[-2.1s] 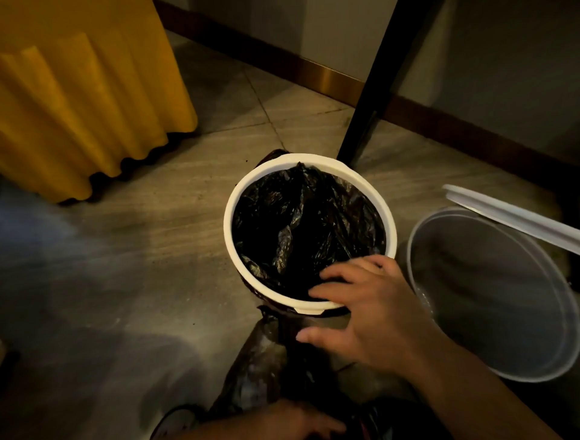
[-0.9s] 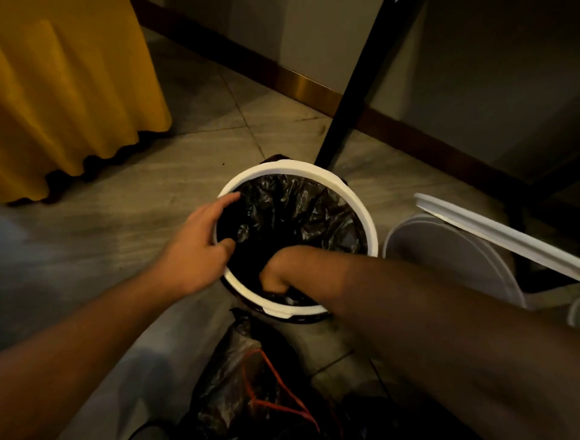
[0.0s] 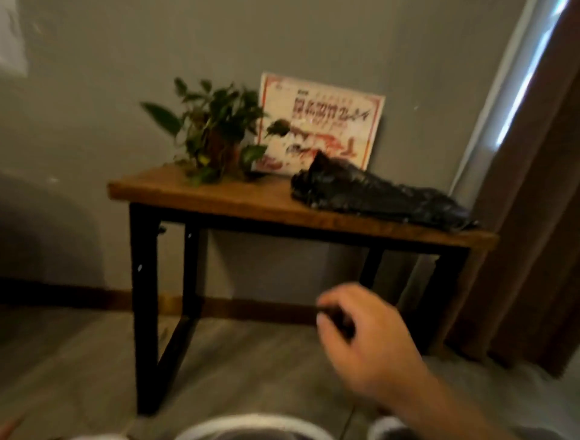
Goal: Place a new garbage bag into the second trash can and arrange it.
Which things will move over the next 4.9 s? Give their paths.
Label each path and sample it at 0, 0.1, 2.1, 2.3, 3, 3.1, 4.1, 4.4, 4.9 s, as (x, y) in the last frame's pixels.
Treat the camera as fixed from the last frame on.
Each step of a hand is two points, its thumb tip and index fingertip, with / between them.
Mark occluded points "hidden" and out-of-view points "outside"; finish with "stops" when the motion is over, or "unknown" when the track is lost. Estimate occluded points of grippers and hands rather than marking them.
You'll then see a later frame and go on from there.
black garbage bag: (376, 195) (376, 195) outside outside outside outside outside outside outside
right hand: (330, 270)/(327, 256) (352, 215)/(357, 197) outside outside (317, 416)/(310, 415) (326, 395)/(322, 387) outside outside outside

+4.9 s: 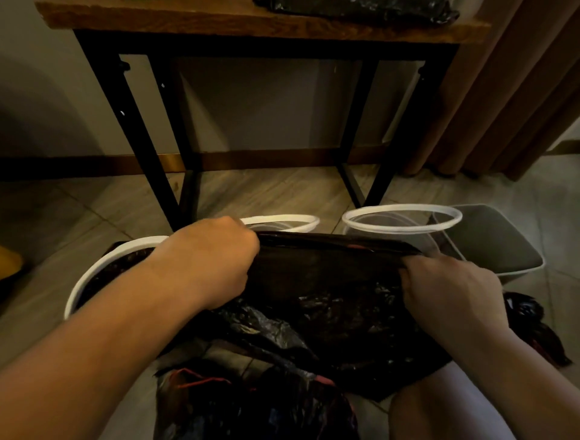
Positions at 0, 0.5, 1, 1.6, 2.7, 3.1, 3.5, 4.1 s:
black garbage bag: (322, 308) (322, 325) (299, 322) (292, 306) (281, 280) (266, 278) (268, 281) (272, 272)
left hand: (245, 259)/(248, 257) (236, 302)/(252, 291) (212, 309)/(219, 297) (197, 302)/(221, 301) (193, 284)/(203, 266) (235, 292)/(240, 255) (253, 276)/(252, 272) (251, 280)/(250, 273)
right hand: (406, 280)/(409, 287) (396, 282)/(406, 301) (389, 322)/(370, 306) (363, 274)/(387, 300) (351, 288)/(346, 263) (288, 278)/(286, 258) (272, 286)/(274, 282) (293, 258)/(290, 257)

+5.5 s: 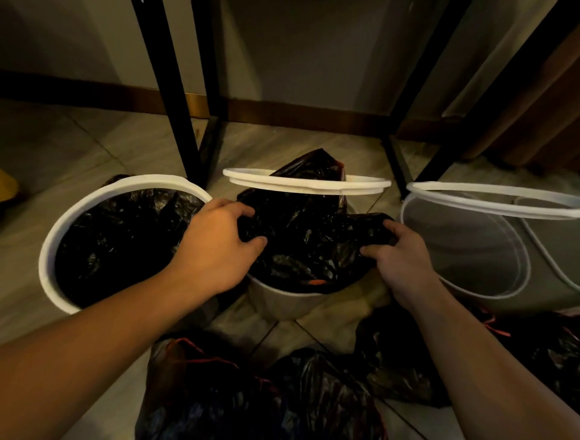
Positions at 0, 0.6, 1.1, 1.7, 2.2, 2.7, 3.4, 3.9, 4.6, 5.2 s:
black garbage bag: (304, 236) (301, 248) (298, 237) (311, 272) (319, 278) (315, 271) (311, 271) (313, 274) (312, 284) (317, 283)
round trash can with white hinged ring: (295, 259) (295, 259) (295, 259) (309, 276) (318, 277) (314, 274) (310, 271) (312, 276) (315, 283) (317, 285)
left hand: (261, 240)/(251, 207) (248, 297)/(241, 230) (246, 255)/(239, 218) (260, 248)/(252, 244) (268, 257)/(256, 242) (285, 227)/(291, 213) (278, 200)/(283, 201) (272, 204)/(272, 205) (266, 231)/(266, 219) (246, 246)/(249, 239)
right hand: (360, 248)/(373, 223) (349, 278)/(368, 251) (370, 242)/(367, 228) (376, 257)/(371, 251) (388, 251)/(387, 245) (355, 224)/(361, 212) (347, 205)/(349, 218) (335, 212)/(330, 215) (369, 262)/(380, 248) (400, 292)/(371, 279)

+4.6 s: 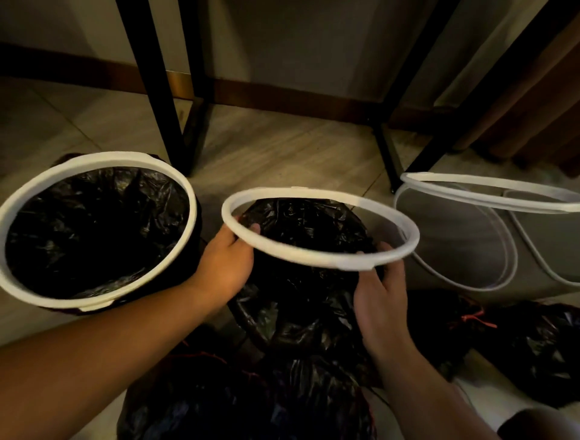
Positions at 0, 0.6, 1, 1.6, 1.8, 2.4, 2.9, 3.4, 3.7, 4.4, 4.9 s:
black garbage bag: (304, 277) (309, 276) (304, 268) (304, 268) (304, 268) (309, 255) (309, 263) (307, 253) (305, 225) stops
round trash can with white hinged ring: (306, 277) (309, 278) (303, 280) (305, 265) (305, 263) (311, 260) (313, 256) (314, 252) (308, 236) (284, 237) (284, 246)
left hand: (256, 221)/(255, 208) (234, 237)/(237, 230) (208, 203)/(242, 200) (252, 262)/(233, 208) (252, 262)/(232, 209) (261, 254)/(237, 208) (248, 252)/(241, 210) (236, 237)/(239, 197) (237, 221)/(238, 184) (258, 241)/(245, 182) (268, 237)/(247, 173)
right hand: (363, 255)/(374, 240) (393, 285)/(363, 272) (484, 233)/(439, 208) (340, 282)/(369, 249) (339, 284)/(364, 248) (256, 263)/(259, 255) (284, 263)/(292, 266) (290, 279)/(299, 276) (303, 293)/(304, 283) (319, 252)/(325, 262) (323, 267)/(329, 256)

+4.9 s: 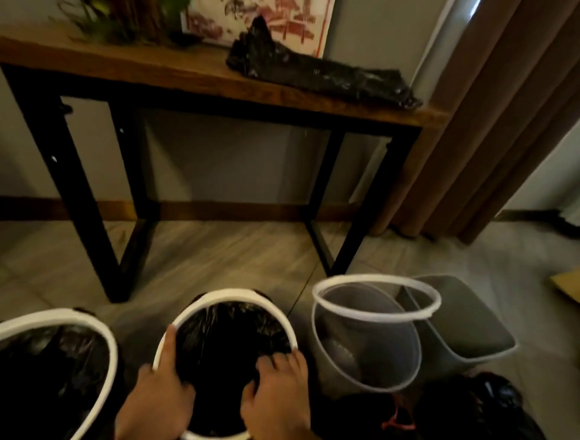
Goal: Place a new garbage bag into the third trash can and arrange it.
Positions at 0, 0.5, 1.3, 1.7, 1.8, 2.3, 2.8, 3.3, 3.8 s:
round trash can with white hinged ring: (227, 363) outside stops
black garbage bag: (322, 76) (322, 76) (353, 84) (340, 207) (326, 240) (340, 308) (366, 358) (361, 344) (394, 395)
left hand: (193, 376)/(169, 317) (202, 280)/(200, 262) (373, 86)/(364, 111) (341, 176)/(356, 168) (329, 219)/(343, 193) (317, 307)/(320, 298) (329, 275)/(297, 275) (303, 335)/(285, 278) (375, 324)/(375, 316)
right hand: (247, 401)/(254, 384) (292, 242)/(295, 244) (391, 134)/(381, 121) (434, 166)/(427, 155) (407, 185)/(392, 189) (411, 255)/(381, 248) (357, 291)/(361, 287) (388, 262)/(387, 285) (413, 330)/(388, 307)

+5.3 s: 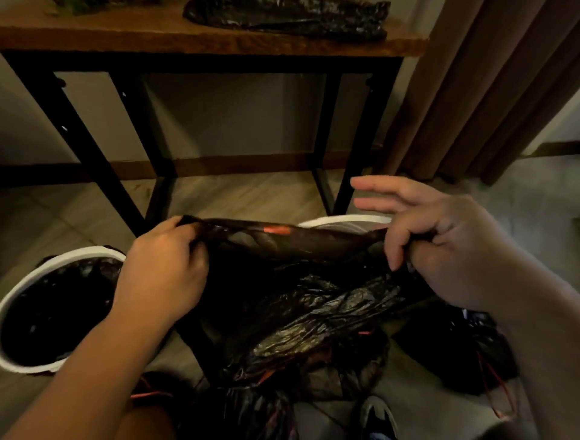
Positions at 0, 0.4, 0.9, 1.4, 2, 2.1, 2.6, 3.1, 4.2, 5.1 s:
black garbage bag: (295, 295) (285, 291) (305, 303) (333, 308) (320, 298) (321, 293) (318, 286) (309, 284) (302, 284) (344, 289)
left hand: (202, 245)/(210, 239) (207, 253)/(223, 242) (224, 281)/(227, 267) (256, 304)/(284, 293) (236, 292)/(244, 285) (234, 295)/(247, 280) (231, 283)/(240, 271) (227, 282)/(228, 277) (209, 302)/(220, 288) (300, 300)/(302, 271)
right hand: (395, 253)/(373, 263) (372, 238)/(360, 244) (388, 254)/(371, 256) (417, 245)/(404, 253) (402, 260)/(376, 243) (404, 252)/(380, 248) (404, 221)/(399, 218) (387, 232)/(388, 238) (388, 248)/(396, 247) (410, 285)/(399, 268)

